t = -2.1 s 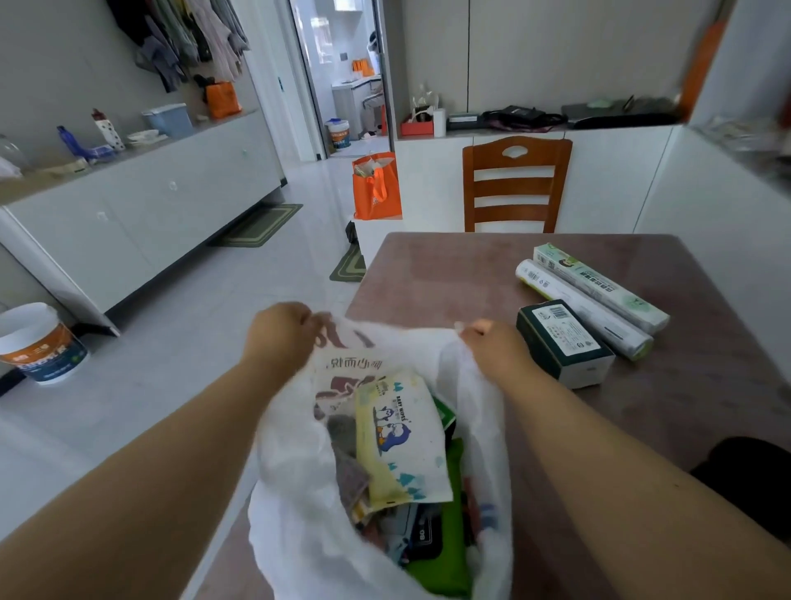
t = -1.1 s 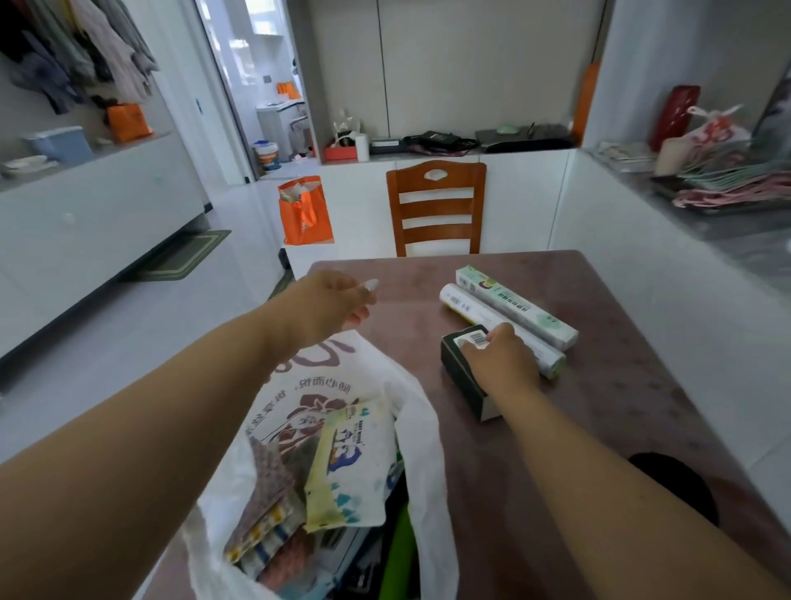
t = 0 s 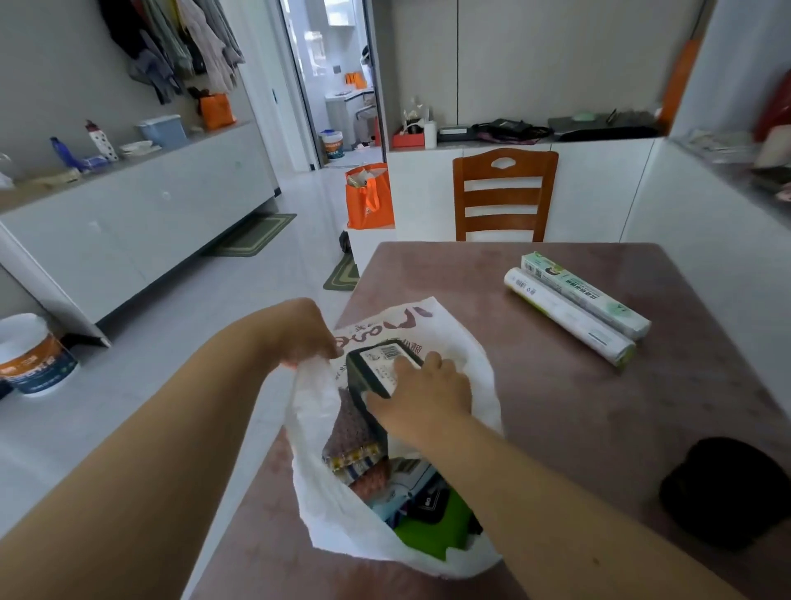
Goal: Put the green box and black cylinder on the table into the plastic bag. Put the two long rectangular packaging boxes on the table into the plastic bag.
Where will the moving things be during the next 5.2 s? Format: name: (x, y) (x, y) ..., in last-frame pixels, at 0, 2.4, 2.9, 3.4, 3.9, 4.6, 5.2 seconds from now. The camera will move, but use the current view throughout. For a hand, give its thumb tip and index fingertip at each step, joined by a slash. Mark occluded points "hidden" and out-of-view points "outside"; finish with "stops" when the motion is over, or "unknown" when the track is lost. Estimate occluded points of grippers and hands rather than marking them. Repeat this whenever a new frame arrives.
white printed plastic bag: (389, 445) (525, 362) (500, 354) (513, 334) (502, 349) (470, 406) (470, 406)
dark green and white box: (386, 377) (522, 314) stops
black cylinder: (726, 491) (670, 414) hidden hidden hidden hidden hidden
long white and lime roll package: (570, 317) (570, 317) (570, 317) (570, 317) (570, 317) (579, 316) (556, 236)
left hand: (345, 351)/(330, 356) (463, 255)/(474, 253) (401, 231)/(426, 250) (412, 200)/(432, 201) (435, 215)/(442, 228) (526, 188)/(532, 212) (545, 210)/(528, 231)
right hand: (365, 390)/(399, 362) (646, 371)/(666, 356) (552, 340)/(553, 325) (606, 212)/(600, 222) (586, 221)/(581, 245) (580, 302)/(599, 297) (553, 240)/(556, 234)

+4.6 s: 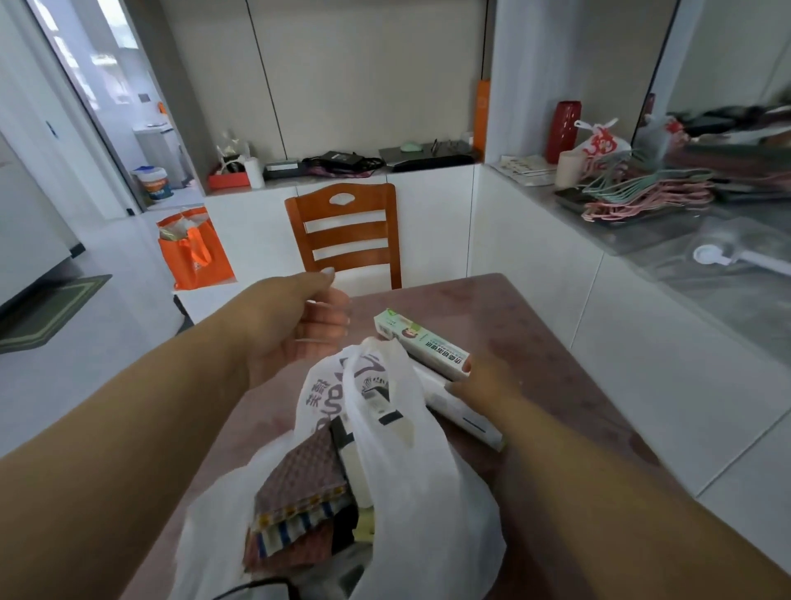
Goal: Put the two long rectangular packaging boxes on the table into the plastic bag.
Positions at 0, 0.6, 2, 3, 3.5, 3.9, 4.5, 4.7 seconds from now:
white printed plastic bag: (358, 495) (358, 495) (358, 495) outside outside outside outside (332, 593)
long pale green box: (433, 349) (433, 349) (416, 357) (319, 299) (347, 492) (377, 591) (356, 534) (356, 534)
long white and lime roll package: (447, 403) (399, 310) (328, 514) (292, 434) (281, 411) (327, 436) (392, 472) (392, 472)
left hand: (332, 276)/(349, 308) (377, 282)/(365, 306) (248, 252)/(352, 307) outside/(104, 522) outside/(79, 423) outside/(119, 395) (4, 370)/(125, 390) outside/(105, 381)
right hand: (445, 385)/(464, 369) (395, 317)/(399, 304) (349, 276)/(301, 316) (219, 349)/(365, 268) (376, 598)/(336, 400) (360, 550)/(332, 443) (477, 369)/(488, 312) (470, 353)/(482, 284)

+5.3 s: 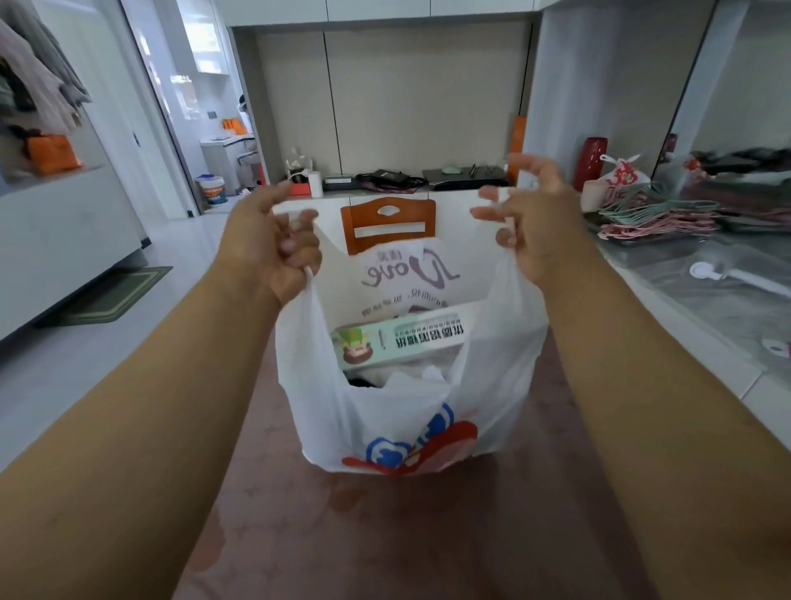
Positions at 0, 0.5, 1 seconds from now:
white printed plastic bag: (405, 365) (400, 395) (403, 379)
left hand: (298, 193)/(316, 211) (331, 272)/(333, 278) (313, 257)/(321, 269)
right hand: (502, 217)/(508, 160) (486, 290)/(487, 267) (476, 239)/(477, 210)

